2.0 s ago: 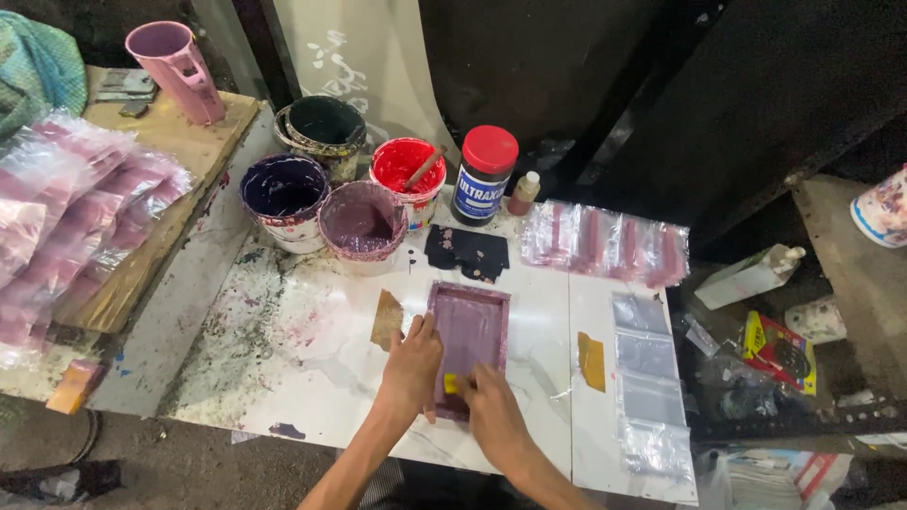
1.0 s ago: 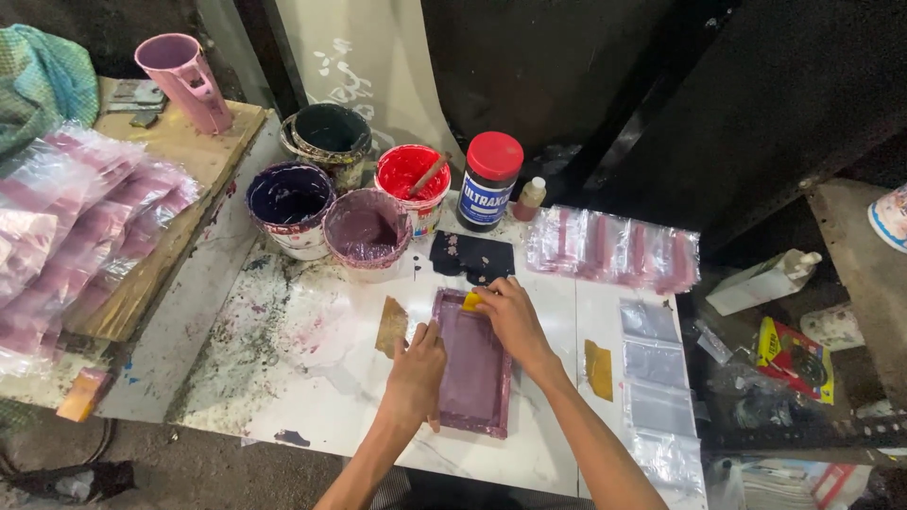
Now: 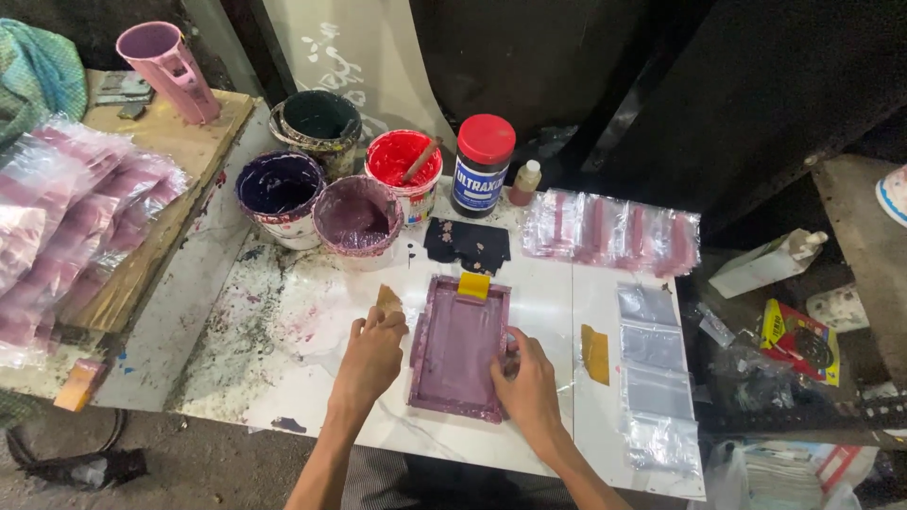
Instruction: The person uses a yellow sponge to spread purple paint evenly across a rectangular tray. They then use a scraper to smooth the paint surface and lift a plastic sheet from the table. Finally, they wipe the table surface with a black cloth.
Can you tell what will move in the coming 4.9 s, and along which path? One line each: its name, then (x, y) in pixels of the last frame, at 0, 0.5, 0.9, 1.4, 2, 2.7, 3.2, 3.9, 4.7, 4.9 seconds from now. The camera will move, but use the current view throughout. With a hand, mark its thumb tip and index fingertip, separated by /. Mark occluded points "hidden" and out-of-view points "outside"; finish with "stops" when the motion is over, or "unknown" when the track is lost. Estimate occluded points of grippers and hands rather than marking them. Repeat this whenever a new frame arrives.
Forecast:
purple rectangular screen-printing tray: (459, 348) (461, 348) (461, 348) (460, 347) (460, 346) (461, 346) (460, 346) (516, 358) stops
left hand: (379, 348)/(403, 336) (385, 350)/(404, 348) (394, 344)/(403, 353) (401, 343)/(407, 345) (404, 341)/(408, 345) (400, 337)/(408, 349) (403, 336)/(410, 346) (398, 337)/(407, 348) stops
right hand: (492, 361)/(505, 329) (490, 359)/(505, 328) (488, 359)/(507, 326) (493, 367)/(506, 330) (494, 365)/(506, 329) (490, 358)/(506, 326) (493, 357)/(506, 324) (553, 370)/(562, 338) (545, 368)/(552, 337) (548, 370)/(553, 338)

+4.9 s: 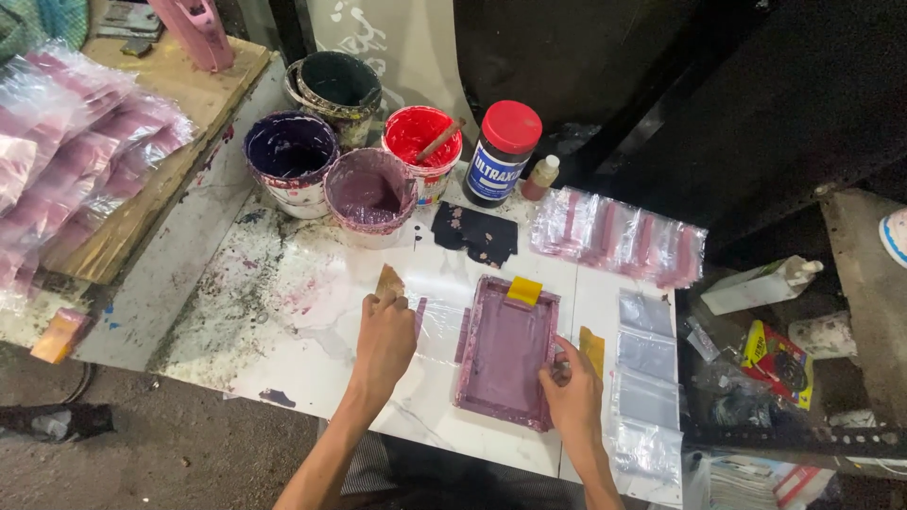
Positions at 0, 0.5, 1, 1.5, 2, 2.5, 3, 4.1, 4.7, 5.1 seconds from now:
small yellow squeegee: (524, 290) (524, 290) (524, 290) (524, 290) (524, 290) (524, 290) (524, 290) (513, 318) (517, 314) (504, 345)
left hand: (393, 324)/(405, 336) (394, 323)/(405, 335) (393, 322)/(406, 334) (395, 319)/(405, 334) (459, 336)/(476, 321) (492, 395)/(478, 333) (469, 425)/(476, 324) (465, 420)/(477, 327) stops
right hand: (546, 369)/(553, 338) (543, 369)/(553, 337) (543, 367)/(553, 336) (543, 367)/(553, 336) (552, 362)/(559, 339) (588, 353)/(580, 338) (554, 361)/(556, 339) (529, 335)/(508, 314) (526, 324)/(515, 315) (517, 357)/(512, 346)

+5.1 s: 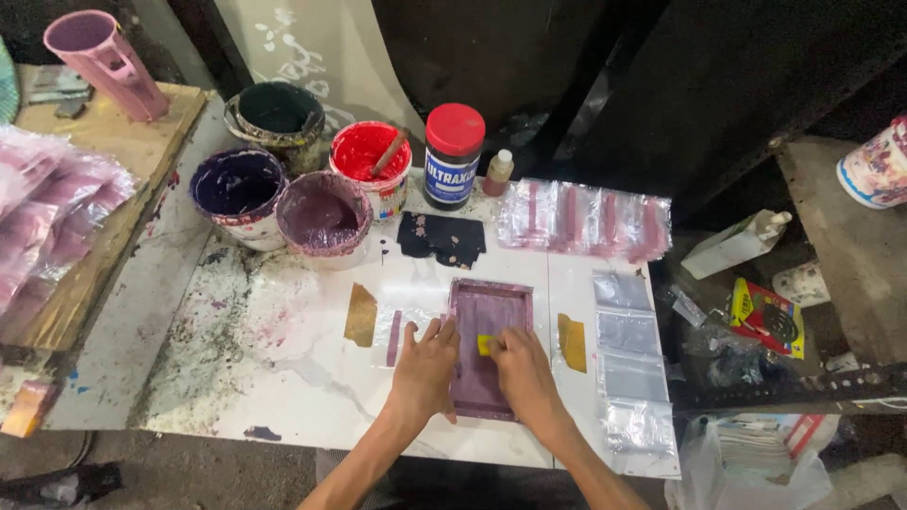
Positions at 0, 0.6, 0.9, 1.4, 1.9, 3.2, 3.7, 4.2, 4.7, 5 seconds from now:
small yellow squeegee: (485, 344) (484, 306) (470, 294) (471, 385) (465, 297) (486, 366) (484, 313) (486, 391) (486, 312) (481, 349)
right hand: (499, 355)/(492, 345) (493, 309)/(487, 311) (485, 300)/(473, 294) (489, 394)/(470, 380) (476, 301)/(470, 297) (494, 381)/(486, 360) (493, 316)/(487, 320) (498, 391)/(486, 394) (491, 314)/(487, 312) (493, 354)/(481, 352)

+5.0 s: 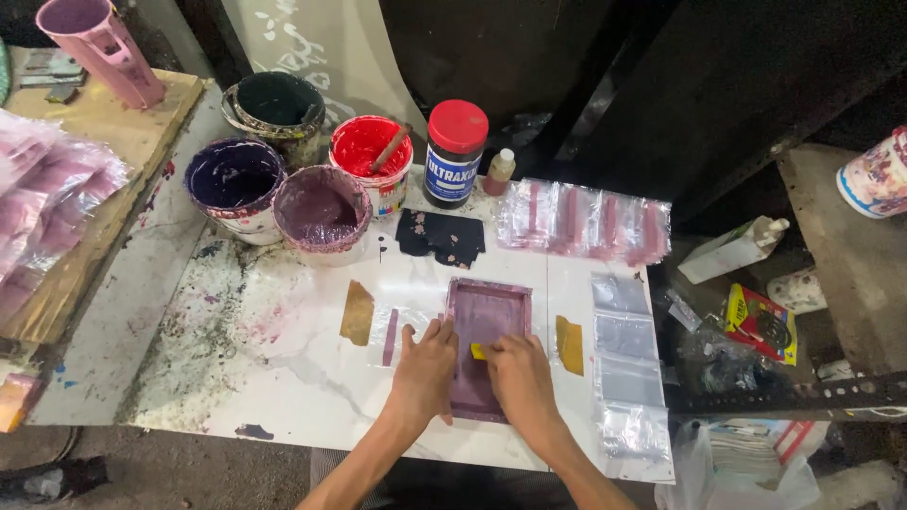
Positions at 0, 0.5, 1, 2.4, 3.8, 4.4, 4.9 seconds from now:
small yellow squeegee: (479, 350) (484, 302) (483, 378) (503, 290) (512, 291) stops
left hand: (451, 423)/(454, 338) (451, 424)/(450, 341) (451, 423)/(452, 338) (450, 424)/(453, 337) (404, 353)/(416, 346) (409, 354)/(413, 362) (410, 357)/(412, 367)
right hand: (491, 355)/(478, 353) (497, 315)/(482, 301) (498, 387)/(477, 381) (499, 293)/(494, 291) (519, 370)/(538, 335) stops

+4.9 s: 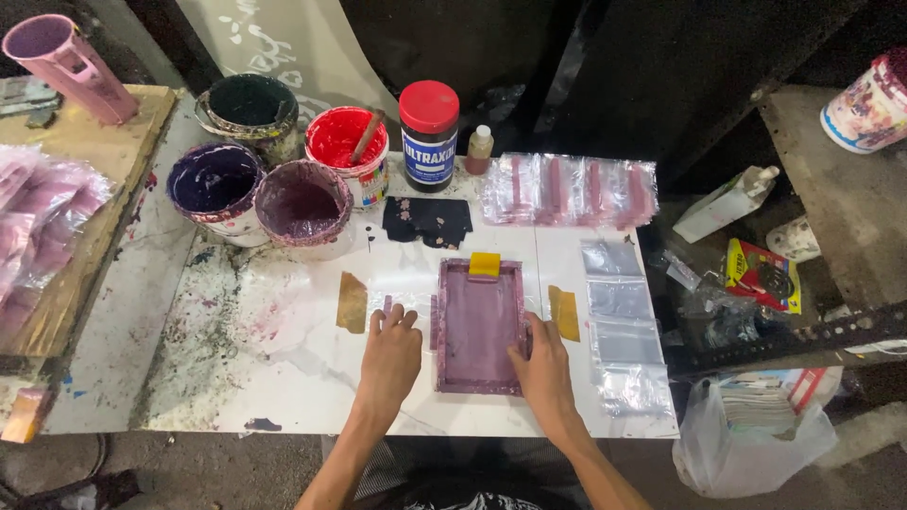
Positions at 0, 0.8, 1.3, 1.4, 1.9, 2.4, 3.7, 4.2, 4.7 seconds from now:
purple rectangular screen-printing tray: (480, 327) (480, 329) (487, 325) (497, 322) (529, 329) stops
right hand: (510, 350)/(524, 313) (512, 347)/(523, 311) (519, 343)/(532, 311) (527, 340)/(541, 310) (563, 347)/(574, 316) stops

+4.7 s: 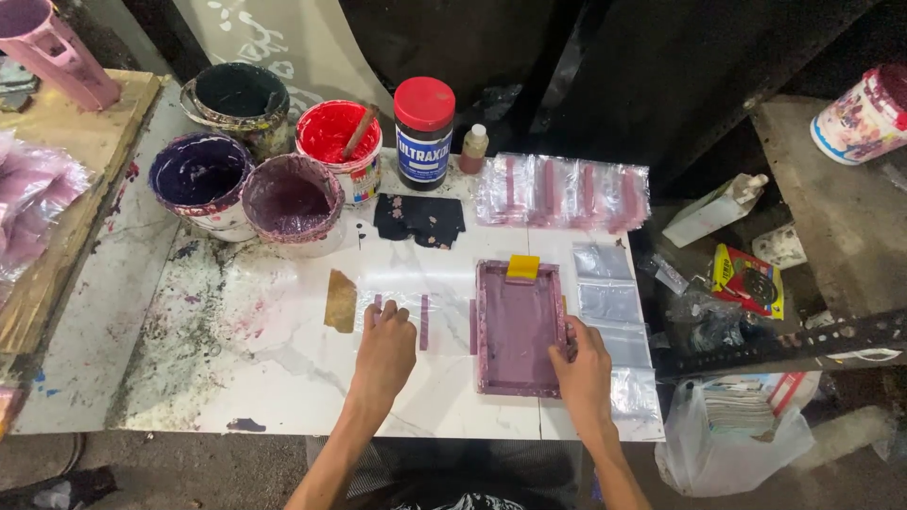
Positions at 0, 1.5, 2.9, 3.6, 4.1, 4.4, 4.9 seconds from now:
small yellow squeegee: (523, 266) (517, 304) (521, 371) (506, 315) (534, 313) (518, 305) (515, 279)
left hand: (390, 337)/(401, 349) (494, 399)/(483, 327) (497, 399)/(481, 337) stops
right hand: (555, 349)/(565, 318) (541, 325)/(520, 302) (550, 377)/(521, 371) (535, 327)/(507, 316) (545, 325)/(530, 321) (537, 319)/(520, 312) (542, 290)/(521, 286)

